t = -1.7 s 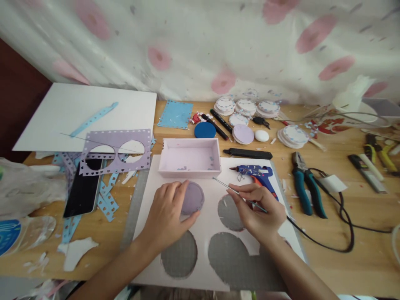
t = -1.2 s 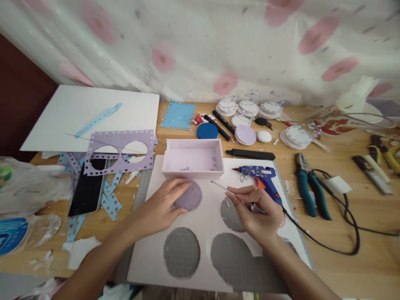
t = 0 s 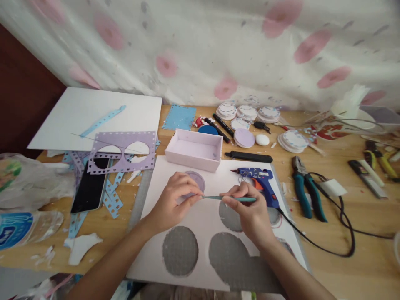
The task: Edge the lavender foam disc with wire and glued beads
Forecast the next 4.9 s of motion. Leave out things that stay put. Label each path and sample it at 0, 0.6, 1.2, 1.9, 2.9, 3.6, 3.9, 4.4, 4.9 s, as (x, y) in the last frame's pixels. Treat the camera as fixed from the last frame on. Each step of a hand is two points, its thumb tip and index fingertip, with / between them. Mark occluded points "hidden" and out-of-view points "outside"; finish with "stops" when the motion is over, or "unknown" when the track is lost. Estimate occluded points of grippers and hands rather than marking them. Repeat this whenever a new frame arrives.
teal tweezers: (230, 198) (231, 197) (231, 196) (241, 192) (183, 232) (189, 225) stops
blue hot glue gun: (258, 177) (258, 177) (258, 177) (258, 177) (258, 177) (250, 176) (233, 184) (231, 185) (230, 185)
tiny blue foam bead: (203, 197) (203, 194) (204, 194) (213, 187) (183, 194) (196, 195) stops
left hand: (201, 195)/(205, 198) (200, 193)/(201, 197) (202, 192)/(202, 198) (192, 204)/(193, 187) (187, 209)/(186, 226) (194, 208)/(190, 222) (194, 204)/(188, 217) (195, 205)/(183, 214) (195, 205)/(182, 212)
right hand: (224, 198)/(239, 201) (226, 196)/(239, 198) (226, 195)/(239, 198) (237, 190)/(250, 195) (257, 197)/(271, 189) (243, 189)/(254, 184) (230, 197)/(239, 191) stops

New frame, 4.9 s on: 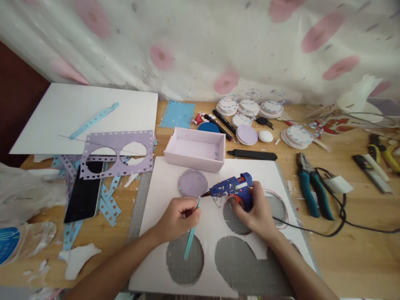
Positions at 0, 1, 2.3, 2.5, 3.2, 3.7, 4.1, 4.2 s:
teal tweezers: (192, 229) (190, 230) (210, 223) (232, 220) (231, 203) (229, 204) (228, 205) (228, 206)
blue hot glue gun: (235, 187) (236, 188) (275, 184) stops
left hand: (199, 210)/(185, 219) (198, 211)/(184, 220) (211, 212)/(201, 232) (198, 212)/(198, 221) (191, 199)/(199, 189) (193, 200)/(200, 192) stops
right hand: (234, 199)/(242, 191) (234, 201)/(243, 192) (215, 232)/(214, 244) (224, 212)/(228, 223) (225, 197)/(232, 203) (222, 197)/(228, 203) (220, 200)/(226, 204) (219, 201)/(226, 205)

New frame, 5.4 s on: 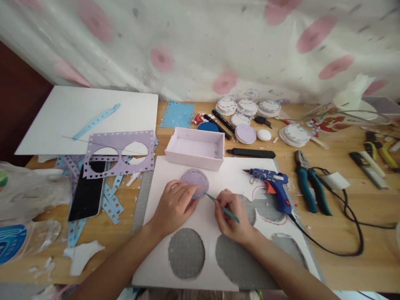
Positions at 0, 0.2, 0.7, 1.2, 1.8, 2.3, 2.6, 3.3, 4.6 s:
lavender foam disc: (195, 182) (195, 183) (195, 183) (194, 195) stops
teal tweezers: (224, 208) (223, 208) (224, 210) (238, 210) (264, 199) (264, 198) (250, 193) (217, 180) (211, 176)
pale pink bead box: (195, 148) (195, 148) (195, 148) (195, 148) (196, 149) (193, 155) (194, 157) stops
left hand: (195, 197)/(200, 189) (195, 197)/(199, 189) (195, 197)/(200, 190) (190, 202)/(198, 193) (177, 162)/(181, 159) (174, 177)/(181, 176) (173, 180)/(183, 179) stops
right hand: (217, 204)/(222, 208) (217, 204)/(221, 208) (217, 205)/(222, 210) (230, 205)/(239, 211) (254, 194)/(271, 200) (251, 191)/(270, 198) (241, 190)/(256, 195) (209, 179)/(209, 180) (202, 172)/(204, 174)

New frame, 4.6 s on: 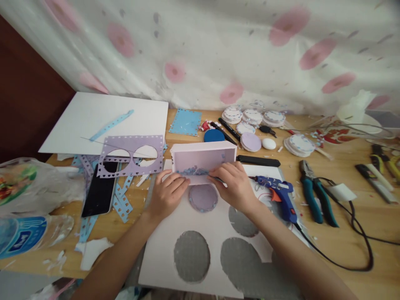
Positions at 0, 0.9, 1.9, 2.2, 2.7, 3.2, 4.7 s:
lavender foam disc: (203, 197) (203, 197) (203, 197) (209, 203) (205, 207) stops
teal tweezers: (219, 180) (219, 183) (248, 187) (238, 188) (236, 189) (233, 191) (232, 194)
pale pink bead box: (204, 163) (203, 162) (200, 153) stops
tiny lavender foam bead: hidden hidden (220, 179) (214, 181) stops
left hand: (183, 183)/(191, 182) (183, 183)/(192, 183) (183, 168)/(191, 160) (202, 197)/(211, 189) (202, 179)/(206, 178) (204, 181)/(205, 182) (203, 181)/(204, 182)
right hand: (210, 176)/(212, 178) (212, 177)/(213, 182) (242, 186)/(249, 189) (233, 186)/(238, 189) (231, 189)/(234, 189) (229, 193)/(232, 192) (228, 193)/(230, 194)

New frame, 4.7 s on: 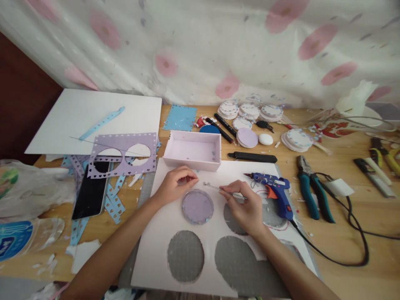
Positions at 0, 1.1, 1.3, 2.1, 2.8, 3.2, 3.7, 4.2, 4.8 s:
lavender foam disc: (198, 206) (198, 206) (198, 206) (200, 212) (194, 191) stops
teal tweezers: (226, 193) (224, 193) (225, 193) (244, 192) (243, 192) (240, 195) (238, 212) (193, 230) (188, 222)
tiny lavender foam bead: (208, 183) hidden hidden hidden hidden hidden (209, 185) (186, 192) (192, 193)
left hand: (197, 180)/(197, 181) (198, 188)/(200, 188) (197, 186)/(200, 186) (210, 243)/(211, 189) (189, 204)/(204, 176) (187, 204)/(204, 177) (189, 197)/(193, 185) (193, 205)/(194, 221) (194, 203)/(190, 218)
right hand: (222, 192)/(224, 193) (220, 194)/(223, 194) (222, 193)/(225, 194) (238, 192)/(245, 194) (239, 194)/(245, 196) (235, 195)/(240, 199) (233, 211)/(235, 217) (243, 217)/(239, 213) (272, 197)/(287, 196)

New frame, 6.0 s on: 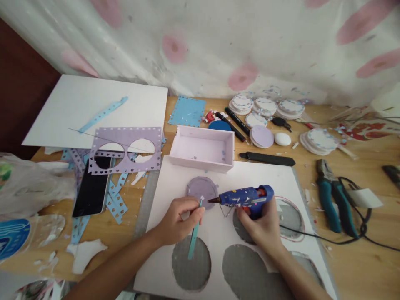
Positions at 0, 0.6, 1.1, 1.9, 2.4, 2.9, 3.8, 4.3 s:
teal tweezers: (196, 230) (195, 231) (195, 231) (193, 231) (204, 258) (235, 236) (244, 222) (242, 223)
blue hot glue gun: (249, 197) (244, 197) (244, 196) (258, 196) (302, 190) stops
tiny lavender foam bead: (202, 198) (201, 199) (202, 199) (201, 198) (201, 204) (208, 205) (219, 205) (219, 203)
left hand: (203, 207)/(197, 227) (203, 208)/(196, 227) (204, 208)/(197, 227) (202, 209)/(196, 228) (206, 217)/(206, 243) (231, 211)/(221, 235) (208, 215)/(211, 177) (208, 215)/(210, 177)
right hand: (239, 205)/(251, 199) (236, 205)/(247, 199) (237, 206)/(248, 199) (246, 202)/(264, 196) (298, 207)/(322, 209) (237, 236)/(243, 257) (235, 214)/(244, 220) (232, 217)/(243, 223)

